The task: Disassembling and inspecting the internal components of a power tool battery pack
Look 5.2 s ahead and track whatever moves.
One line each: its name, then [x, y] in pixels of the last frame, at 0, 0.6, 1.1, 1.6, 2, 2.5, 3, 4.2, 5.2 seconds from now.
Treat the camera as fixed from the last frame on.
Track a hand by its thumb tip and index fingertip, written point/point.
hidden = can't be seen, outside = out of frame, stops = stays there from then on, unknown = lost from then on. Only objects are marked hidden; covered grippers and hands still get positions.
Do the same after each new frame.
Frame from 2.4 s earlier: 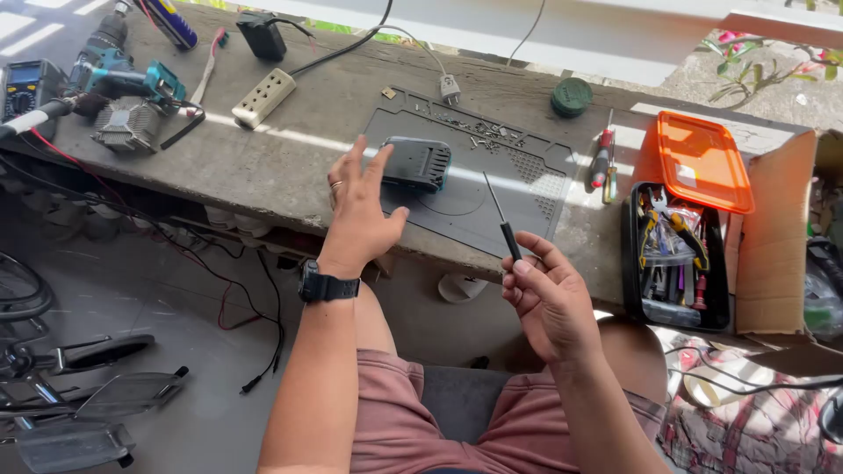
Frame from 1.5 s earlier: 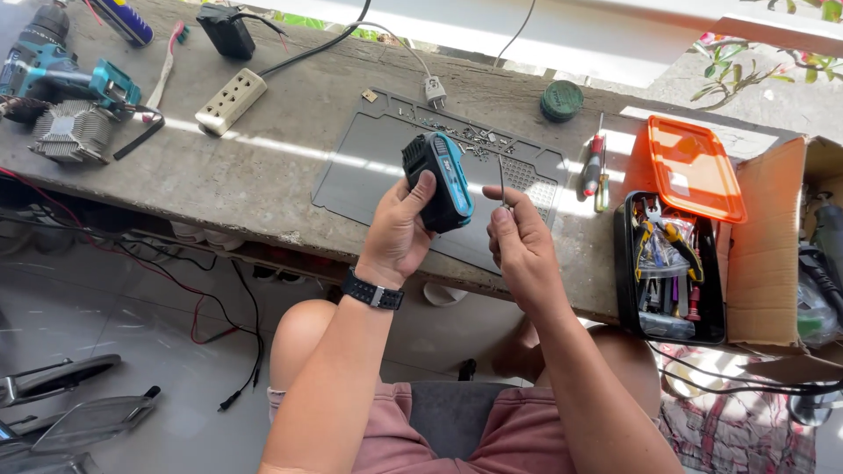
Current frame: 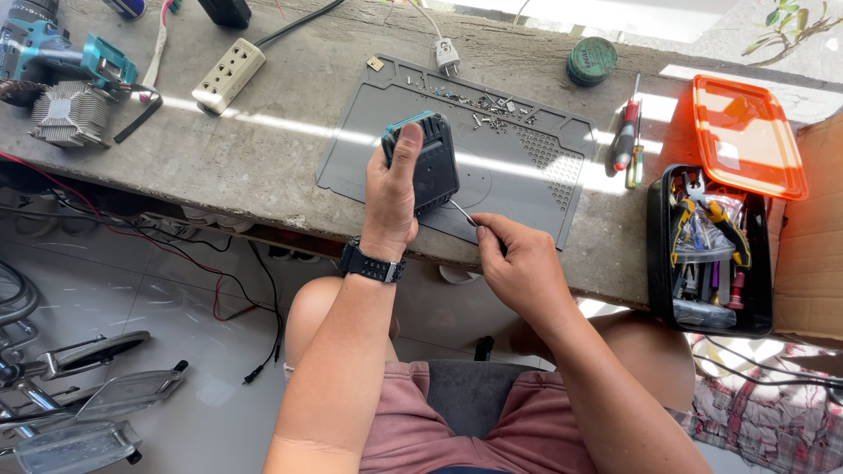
black-handled screwdriver: [477, 225] [468, 215] [461, 203] [456, 201] [457, 204] [461, 204] [463, 204] [464, 200] [470, 211]
left hand: [419, 125]/[428, 123] [456, 171]/[446, 160] [451, 161]/[430, 138] [448, 158]/[430, 137] [448, 151]/[430, 137] [452, 156]/[437, 137] [448, 152]/[429, 132] [451, 153]/[431, 132] [458, 162]/[441, 139]
right hand: [488, 231]/[469, 218] [474, 219]/[458, 215] [476, 215]/[459, 211] [488, 215]/[475, 202] [466, 218]/[479, 207] [474, 223]/[458, 226] [482, 216]/[465, 216] [495, 213]/[503, 236] [503, 228]/[505, 229]

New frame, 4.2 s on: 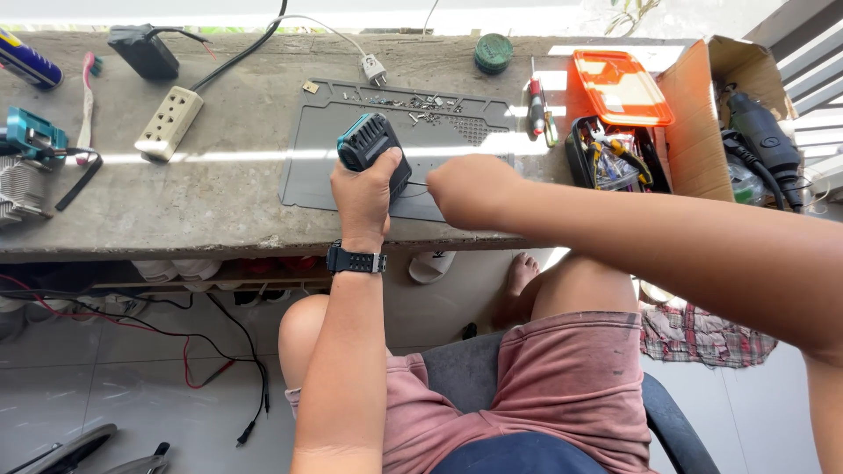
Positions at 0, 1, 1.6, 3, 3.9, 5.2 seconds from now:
black and teal battery pack: [373, 151] [381, 157] [377, 153] [372, 155] [293, 159] [282, 152]
black-handled screwdriver: [420, 184] [428, 191] [424, 187] [426, 176] [345, 166] [336, 79]
left hand: [398, 149]/[376, 136] [406, 156]/[386, 141] [401, 152]/[382, 139] [395, 147]/[373, 139] [231, 141]/[271, 130] [216, 129]/[254, 122]
right hand: [449, 189]/[461, 207] [460, 198]/[461, 199] [458, 191]/[458, 199] [451, 162]/[458, 174] [337, 167]/[344, 175] [337, 91]/[330, 76]

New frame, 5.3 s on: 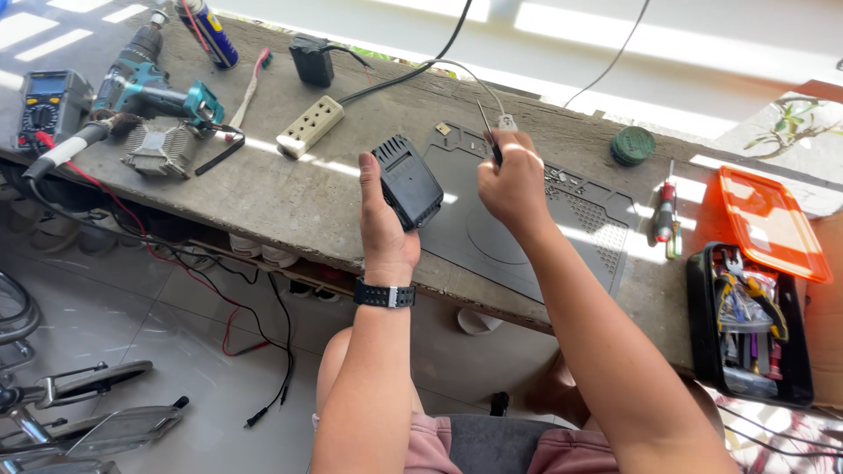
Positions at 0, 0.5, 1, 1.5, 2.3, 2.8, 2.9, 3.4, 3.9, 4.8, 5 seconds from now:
black and teal battery pack: [407, 182] [462, 199] [471, 200] [480, 208] [470, 205] stops
black-handled screwdriver: [491, 137] [530, 286] [519, 279] [503, 278] [498, 263] [486, 259] [498, 264] [488, 259] [504, 268] [487, 263] [486, 259]
left hand: [362, 151]/[386, 146] [402, 176]/[473, 165] [415, 178]/[486, 171] [432, 187]/[498, 184] [424, 185]/[482, 179] [420, 181]/[480, 178] [423, 182]/[480, 175] [429, 183]/[486, 180] stops
right hand: [490, 160]/[487, 135] [530, 286]/[522, 275] [521, 275]/[508, 268] [510, 288]/[489, 296] [512, 253]/[520, 289] [517, 290]/[510, 289] [508, 269]/[517, 282] [522, 291]/[512, 288] [513, 276]/[498, 278] [519, 285]/[512, 294] [516, 277]/[514, 287]

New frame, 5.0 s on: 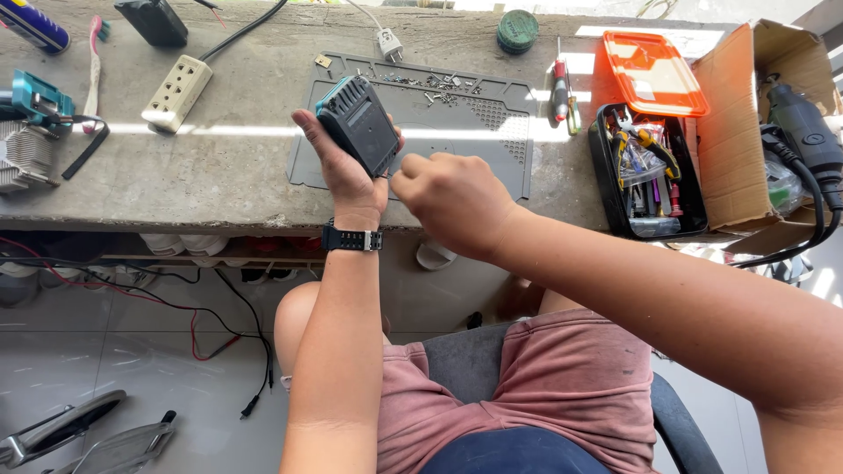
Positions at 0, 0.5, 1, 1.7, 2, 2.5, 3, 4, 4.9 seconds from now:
black-handled screwdriver: [387, 176] [387, 172] [403, 157] [407, 151] [423, 148] [428, 139] [441, 139] [436, 136] [434, 156]
left hand: [304, 115]/[372, 98] [303, 115]/[367, 93] [345, 106]/[369, 102] [350, 103]/[381, 119] [360, 110]/[379, 117] [365, 110]/[382, 122] [373, 107]/[381, 124] [318, 90]/[362, 105] [384, 100]/[356, 131]
right hand: [421, 186]/[422, 197] [419, 174]/[416, 182] [408, 150]/[430, 155] [423, 140]/[432, 149] [431, 152]/[448, 150] [439, 132]/[451, 140] [432, 154]/[441, 135] [426, 139]/[428, 137] [416, 147]/[413, 137]

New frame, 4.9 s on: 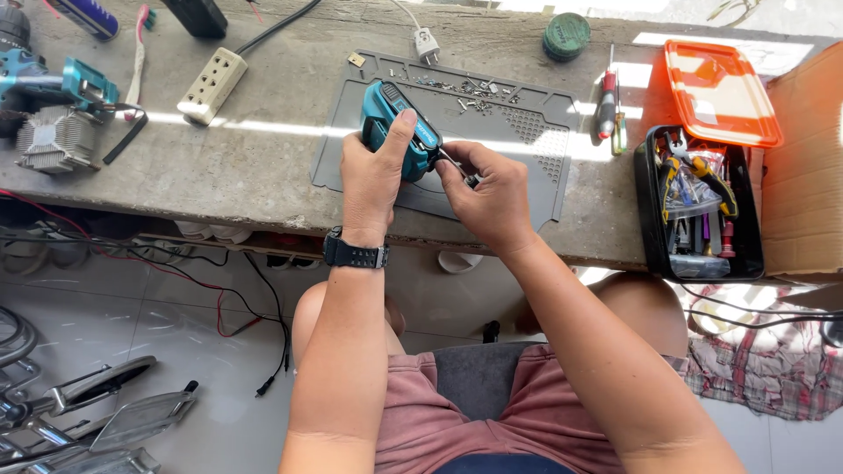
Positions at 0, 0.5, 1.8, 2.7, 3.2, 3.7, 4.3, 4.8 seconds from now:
black and teal battery pack: [400, 129] [416, 126] [426, 129] [423, 131] [431, 146] [432, 144] [455, 147] [445, 139]
black-handled screwdriver: [461, 170] [472, 167] [490, 177] [508, 167] [486, 191] [489, 193] [496, 188] [504, 192]
left hand: [413, 110]/[384, 136] [445, 111]/[382, 125] [443, 125]/[412, 116] [467, 177]/[430, 103] [454, 201]/[443, 112] [464, 194]/[451, 107] [479, 184]/[480, 118] [473, 178]/[467, 109]
right hand: [443, 160]/[441, 148] [459, 161]/[458, 156] [463, 168]/[462, 162] [485, 171]/[486, 148] [484, 191]/[470, 178] [484, 193]/[474, 178] [501, 199]/[479, 202] [510, 181]/[491, 205]

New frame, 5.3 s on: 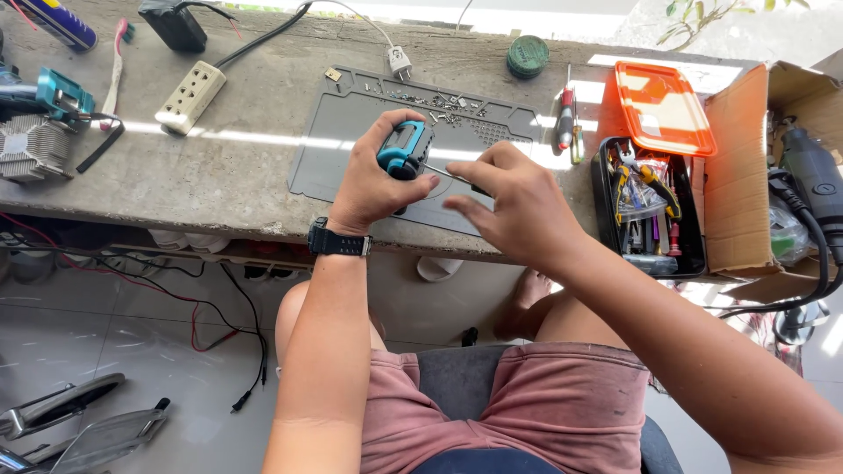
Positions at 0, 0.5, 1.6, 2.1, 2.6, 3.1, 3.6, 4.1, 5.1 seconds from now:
black and teal battery pack: [406, 149] [395, 144] [401, 146] [406, 149] [401, 144] [372, 146] [372, 147] [381, 153] [386, 156]
black-handled screwdriver: [468, 183] [444, 170] [460, 175] [467, 168] [487, 175] [443, 158] [421, 171] [432, 180] [432, 169]
left hand: [438, 183]/[424, 123] [430, 176]/[411, 115] [439, 178]/[414, 110] [446, 183]/[420, 113] [433, 172]/[409, 106] [393, 162]/[370, 112] [395, 161]/[375, 113] [397, 170]/[389, 121] [403, 170]/[397, 127]
right hand: [451, 191]/[446, 166] [455, 172]/[445, 169] [439, 180]/[450, 170] [442, 173]/[452, 162] [472, 173]/[462, 163] [439, 161]/[424, 131] [426, 176]/[407, 154] [435, 181]/[410, 164] [442, 180]/[426, 162]

